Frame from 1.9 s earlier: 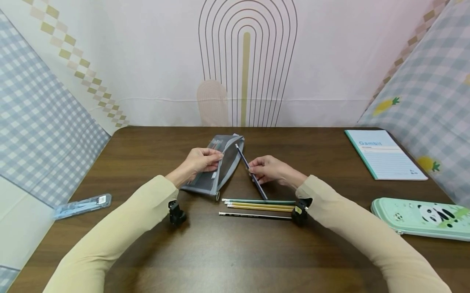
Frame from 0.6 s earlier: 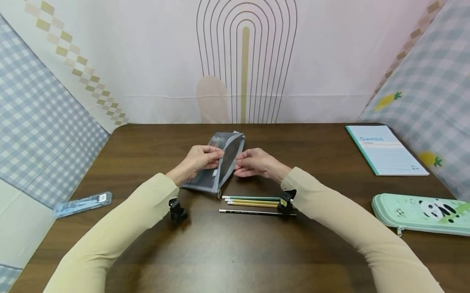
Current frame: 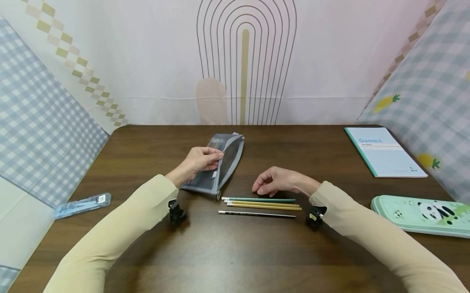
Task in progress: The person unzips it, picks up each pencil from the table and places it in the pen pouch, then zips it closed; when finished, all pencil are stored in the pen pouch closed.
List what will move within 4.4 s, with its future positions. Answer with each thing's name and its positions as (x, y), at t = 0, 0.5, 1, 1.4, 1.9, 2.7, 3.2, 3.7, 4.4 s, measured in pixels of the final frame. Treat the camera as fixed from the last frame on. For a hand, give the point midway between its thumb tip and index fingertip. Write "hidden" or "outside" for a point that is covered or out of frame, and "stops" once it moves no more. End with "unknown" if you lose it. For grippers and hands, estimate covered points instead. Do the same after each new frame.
green pencil: (258, 199) (258, 199) (259, 200) (258, 200) (259, 182) (243, 172) (231, 166) (225, 165) hidden
right hand: (257, 191) (259, 198) (260, 199) (261, 200) (262, 183) (243, 168) (233, 162) (227, 162) (252, 184)

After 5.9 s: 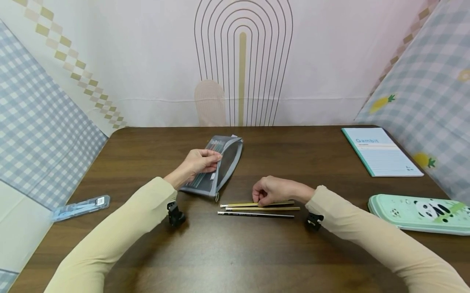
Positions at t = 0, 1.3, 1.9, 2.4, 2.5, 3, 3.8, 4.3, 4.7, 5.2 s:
yellow pencil: (258, 204) (241, 173) (225, 169) hidden hidden hidden hidden hidden hidden hidden
yellow pencil: (263, 208) (263, 208) (263, 208) (263, 208) (263, 208) (263, 208) (262, 209) (258, 207) (258, 203) (255, 177)
right hand: (261, 204) (241, 171) (227, 164) (233, 167) (237, 170) (255, 196) (257, 207) (256, 207) (255, 202) (252, 171)

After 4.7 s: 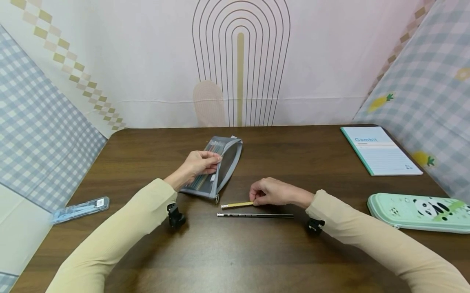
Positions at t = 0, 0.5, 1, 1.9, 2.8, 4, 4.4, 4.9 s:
yellow pencil: (258, 203) (254, 177) (238, 175) hidden hidden hidden hidden hidden
black pencil: (256, 215) (256, 215) (256, 215) (256, 215) (256, 215) (255, 217) (253, 205) (248, 185)
right hand: (256, 202) (252, 172) (239, 169) (228, 165) (250, 207) (252, 217) (250, 203) (246, 179)

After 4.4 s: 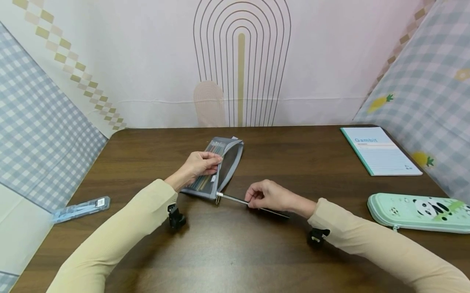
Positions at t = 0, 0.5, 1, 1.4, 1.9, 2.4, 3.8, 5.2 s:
gray mesh pen pouch: (214, 168) (214, 169) (214, 169) (214, 168) (214, 168) (215, 168) (243, 154) (253, 152)
black pencil: (253, 205) (248, 185) (237, 179) (230, 170) (225, 166) hidden hidden hidden
right hand: (250, 203) (247, 179) (238, 171) (233, 165) (229, 163) (238, 160) (278, 149) (233, 175)

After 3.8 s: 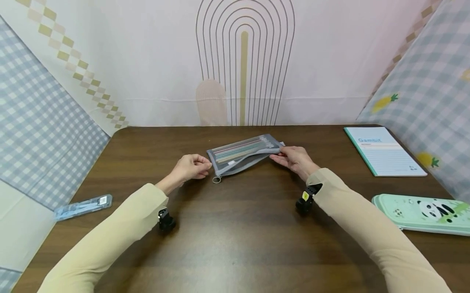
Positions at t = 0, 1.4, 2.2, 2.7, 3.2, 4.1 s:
gray mesh pen pouch: (245, 154) (255, 152) (258, 152) (258, 150) (254, 150) (253, 150)
left hand: (213, 165) (224, 160) (228, 159) (229, 157) (225, 157) (220, 157)
right hand: (281, 148) (235, 174) (237, 172) (249, 165) (268, 159) (298, 154)

